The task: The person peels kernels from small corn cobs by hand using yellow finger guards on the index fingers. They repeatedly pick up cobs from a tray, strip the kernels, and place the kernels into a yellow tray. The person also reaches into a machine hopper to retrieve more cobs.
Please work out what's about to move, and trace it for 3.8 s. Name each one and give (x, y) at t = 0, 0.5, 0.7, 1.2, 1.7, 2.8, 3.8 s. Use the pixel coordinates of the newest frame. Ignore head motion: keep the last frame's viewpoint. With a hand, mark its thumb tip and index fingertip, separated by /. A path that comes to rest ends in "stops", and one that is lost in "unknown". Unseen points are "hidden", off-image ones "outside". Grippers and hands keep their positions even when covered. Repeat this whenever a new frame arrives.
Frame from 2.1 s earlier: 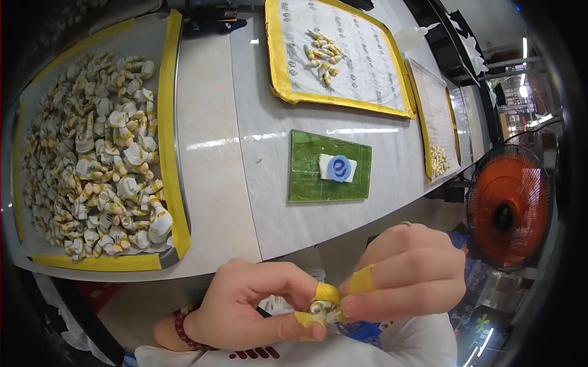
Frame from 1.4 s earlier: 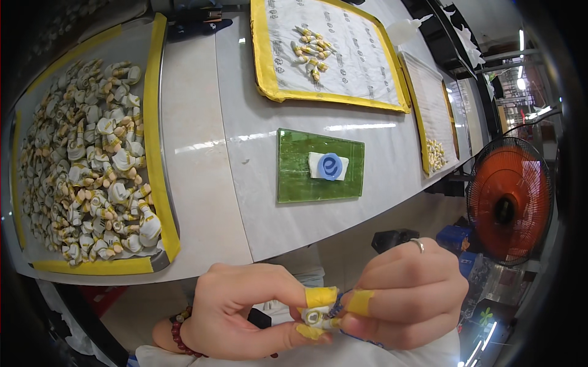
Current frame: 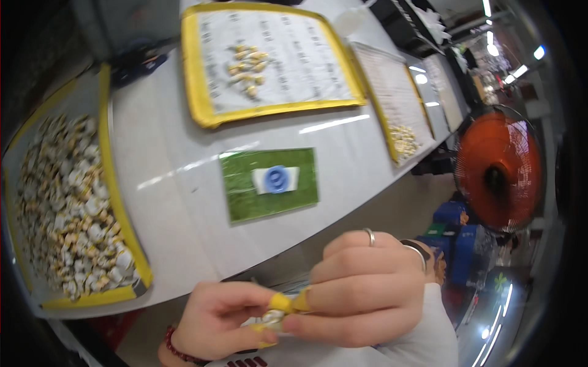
white and yellow figurine body: (272, 319) (215, 305) (214, 300) (207, 305) (195, 335) (248, 331) (265, 310)
small white and yellow figurine arm: (257, 325) (224, 314) (220, 312) (207, 316) (197, 348) (273, 339) (282, 324)
small white and yellow figurine arm: hidden hidden hidden hidden hidden (285, 319) (277, 309)
left hand: (274, 332)/(281, 301) (214, 325)/(229, 279) (208, 324)/(225, 275) (188, 326)/(222, 284) (178, 363)/(209, 311) (274, 346)/(240, 313) (275, 311)/(252, 298)
right hand: (314, 320)/(308, 311) (404, 133)/(403, 125) (403, 133)/(404, 130) (380, 195)/(379, 178) (323, 189)/(314, 176) (289, 310)/(291, 310) (280, 309)/(282, 309)

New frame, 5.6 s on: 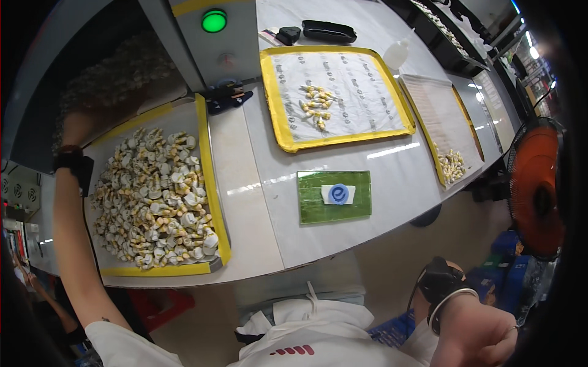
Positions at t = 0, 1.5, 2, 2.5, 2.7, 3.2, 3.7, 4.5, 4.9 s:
white and yellow figurine body: hidden (247, 315) (227, 308) (233, 298) (229, 304) hidden hidden (246, 294) (265, 283)
left hand: (95, 108)/(91, 100) (228, 320)/(268, 318) (190, 301)/(235, 315) (204, 308)/(253, 297) (216, 317)/(238, 294) (200, 305)/(213, 275) (190, 288)/(214, 283) (224, 296)/(265, 286) (229, 280)/(275, 276)

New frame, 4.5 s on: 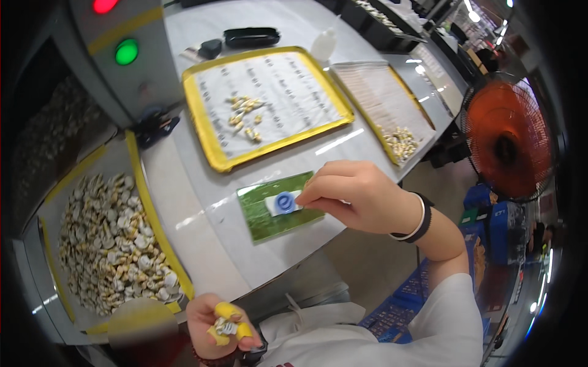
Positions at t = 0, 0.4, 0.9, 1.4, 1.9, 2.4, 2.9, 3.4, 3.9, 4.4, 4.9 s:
white and yellow figurine body: (225, 327) (239, 312) (267, 312) (281, 320) (286, 302) (279, 314) (250, 305) (253, 305) (249, 318) (258, 318) (280, 316)
small white and yellow figurine arm: hidden hidden (276, 301) (283, 301) (290, 300) (290, 321) (260, 311) (262, 313) (261, 325) (273, 323) (299, 316)
left hand: (203, 335)/(241, 313) (203, 318)/(248, 301) (233, 304)/(279, 308) (254, 302)/(298, 306) (283, 315)/(290, 287) (288, 327)/(281, 294) (250, 321)/(257, 287) (253, 324)/(258, 285) (249, 338)/(255, 298) (273, 330)/(263, 302) (298, 313)/(280, 292)
right hand: (312, 204)/(308, 201) (305, 207)/(305, 204) (289, 289)/(285, 288) (288, 302)/(282, 298) (301, 296)/(297, 292) (394, 221)/(396, 214) (402, 131)/(398, 125) (412, 118)/(410, 113) (310, 201)/(305, 198) (302, 200)/(297, 201) (306, 295)/(301, 291)

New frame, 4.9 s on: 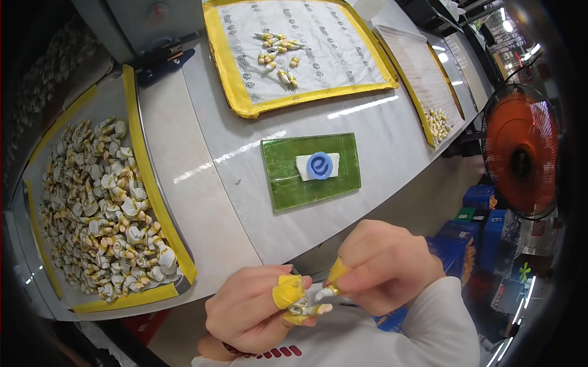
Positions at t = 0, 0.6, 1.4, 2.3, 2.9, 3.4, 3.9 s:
white and yellow figurine body: (299, 307) (318, 315) (308, 309) (320, 316) hidden hidden hidden
small white and yellow figurine arm: (321, 309) (335, 318) (322, 324) (327, 334) hidden hidden hidden
small white and yellow figurine arm: (326, 293) (325, 301) (323, 314) (331, 324) hidden hidden hidden
left hand: (318, 305)/(302, 280) (320, 315)/(309, 299) (311, 324)/(306, 282) (315, 335)/(326, 292) (37, 206)/(27, 184) (44, 107)/(42, 98) outside
right hand: (333, 286)/(335, 285) (332, 297)/(341, 300) (326, 313)/(326, 304) (334, 321)/(339, 315) (356, 298)/(357, 283) (410, 218)/(412, 213) (300, 67)/(287, 62)

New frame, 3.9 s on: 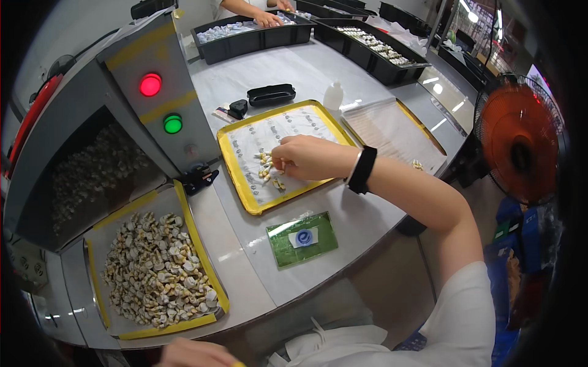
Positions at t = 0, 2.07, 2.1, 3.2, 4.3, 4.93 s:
white and yellow figurine body: hidden (280, 324) (281, 324) (306, 320) (292, 329) (283, 329)
small white and yellow figurine arm: hidden hidden hidden (308, 317) (300, 334) (290, 335)
left hand: outside (246, 320)/(292, 318) (247, 317)/(296, 318) (286, 319)/(316, 305) (291, 338)/(300, 316) (282, 337)/(291, 316)
right hand: (291, 170)/(283, 168) (330, 246)/(320, 238) (329, 245)/(319, 238) (319, 313)/(313, 310) (414, 155)/(410, 148) (400, 166)/(396, 160)

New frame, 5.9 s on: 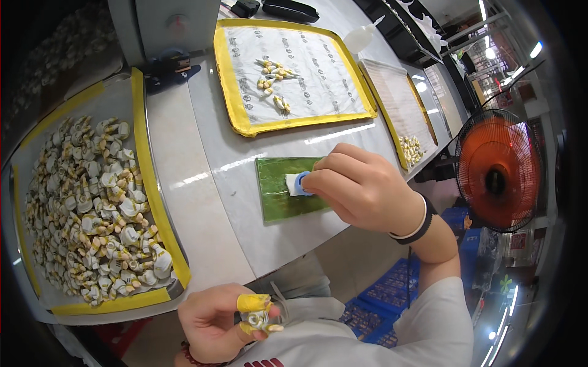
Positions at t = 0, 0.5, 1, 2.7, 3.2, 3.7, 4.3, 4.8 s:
white and yellow figurine body: (257, 319) (284, 316) (302, 314) hidden hidden hidden hidden hidden
small white and yellow figurine arm: (274, 328) (304, 319) (316, 320) hidden hidden hidden hidden hidden
left hand: (268, 332)/(258, 301) (291, 306)/(285, 298) (303, 318)/(298, 303) (188, 358)/(177, 329) unknown
right hand: (327, 192)/(320, 183) (318, 291)/(321, 285) (312, 300)/(317, 299) (481, 318)/(473, 320) (507, 335)/(499, 338) (492, 342)/(485, 342) (396, 256)/(388, 260) (385, 173)/(376, 167)

